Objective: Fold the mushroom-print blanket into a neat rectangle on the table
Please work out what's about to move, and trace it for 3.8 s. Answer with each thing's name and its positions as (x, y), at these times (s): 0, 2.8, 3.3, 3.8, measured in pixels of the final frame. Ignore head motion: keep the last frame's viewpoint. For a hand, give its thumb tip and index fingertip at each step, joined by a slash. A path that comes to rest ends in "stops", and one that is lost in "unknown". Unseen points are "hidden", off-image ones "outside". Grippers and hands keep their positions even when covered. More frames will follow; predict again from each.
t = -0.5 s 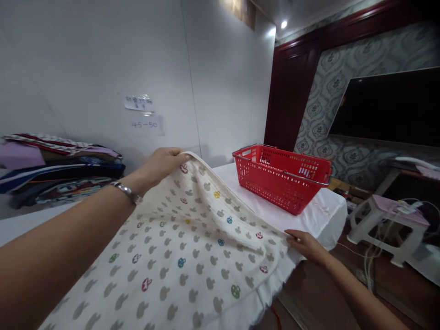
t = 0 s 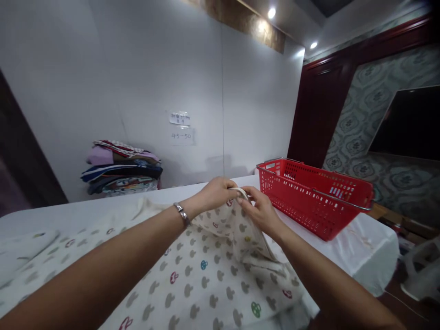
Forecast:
mushroom-print blanket: (186, 270) (159, 309) (142, 312) (156, 302)
left hand: (238, 193)/(237, 198) (171, 252)/(172, 249) (140, 220)/(140, 226) (137, 224)/(133, 237)

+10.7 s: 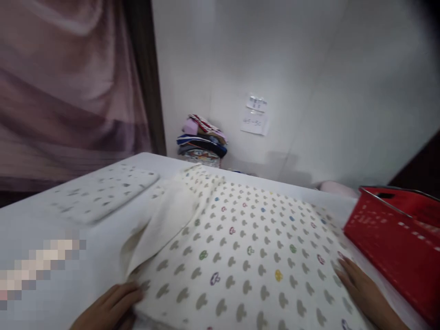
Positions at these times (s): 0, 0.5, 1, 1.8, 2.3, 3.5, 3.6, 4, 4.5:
mushroom-print blanket: (244, 247) (249, 246) (248, 243) (245, 238) (240, 238) (221, 229) (219, 227) (219, 224) (218, 224)

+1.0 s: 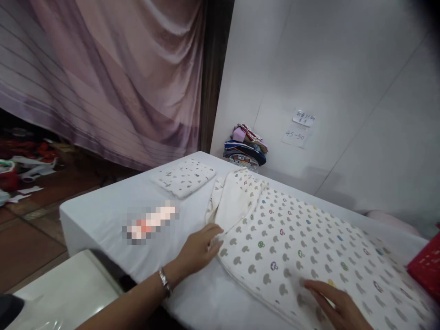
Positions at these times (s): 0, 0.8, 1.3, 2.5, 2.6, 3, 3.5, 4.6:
mushroom-print blanket: (299, 243) (293, 239) (289, 237) (277, 224) (275, 222) (275, 219) (274, 219) (276, 223)
left hand: (219, 245)/(225, 235) (216, 200)/(213, 199) (210, 197)/(210, 197) (199, 185)/(201, 184) (199, 185)/(201, 184) (197, 184)/(198, 183) stops
right hand: (322, 305)/(312, 288) (244, 210)/(250, 203) (243, 200)/(251, 197) (198, 189)/(203, 182) (198, 186)/(201, 183) (205, 182)/(205, 178) (201, 184)/(200, 179) (197, 185)/(193, 185)

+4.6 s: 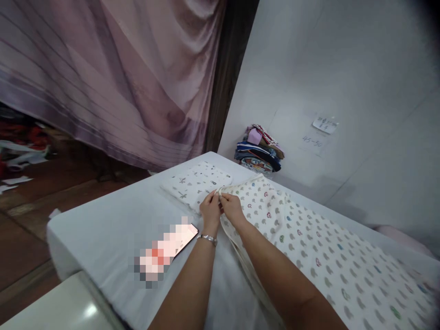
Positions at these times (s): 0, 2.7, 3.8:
mushroom-print blanket: (316, 252) (299, 259) (247, 230)
left hand: (218, 194)/(218, 190) (290, 313)/(296, 308) (170, 216)/(171, 205)
right hand: (220, 198)/(214, 197) (281, 179)/(282, 179) (247, 146)/(245, 143)

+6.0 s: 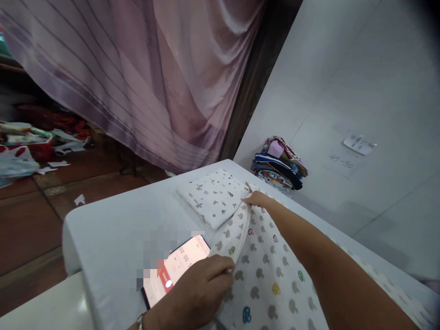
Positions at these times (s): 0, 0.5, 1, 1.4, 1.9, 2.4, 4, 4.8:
mushroom-print blanket: (278, 275) (288, 287) (314, 281) (314, 281) (314, 281) (335, 291) (340, 279) (339, 272)
smartphone with lit screen: (175, 270) (175, 270) (182, 270) (187, 263) (154, 228) (138, 227) stops
left hand: (224, 280)/(233, 286) (235, 320)/(237, 321) (185, 286)/(179, 249) (188, 275)/(184, 242) (155, 238)/(150, 212) (245, 275)/(237, 262) (243, 268)/(240, 273) (242, 293)/(242, 273)
right hand: (242, 201)/(250, 202) (231, 214)/(232, 215) (270, 300)/(265, 305) (281, 321)/(275, 319) (280, 316)/(274, 317) (278, 307)/(273, 308) (259, 209)/(258, 213) (257, 206)/(260, 204)

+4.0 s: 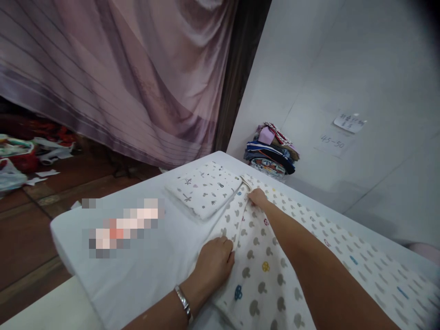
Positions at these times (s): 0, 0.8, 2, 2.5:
mushroom-print blanket: (327, 252) (326, 246) (282, 255) (273, 250)
left hand: (232, 252)/(230, 257) (232, 274)/(233, 257) (221, 275)/(232, 253) (210, 254)/(216, 249)
right hand: (250, 197)/(250, 200) (249, 194)/(252, 192) (261, 181)/(261, 182) (259, 175)/(259, 175)

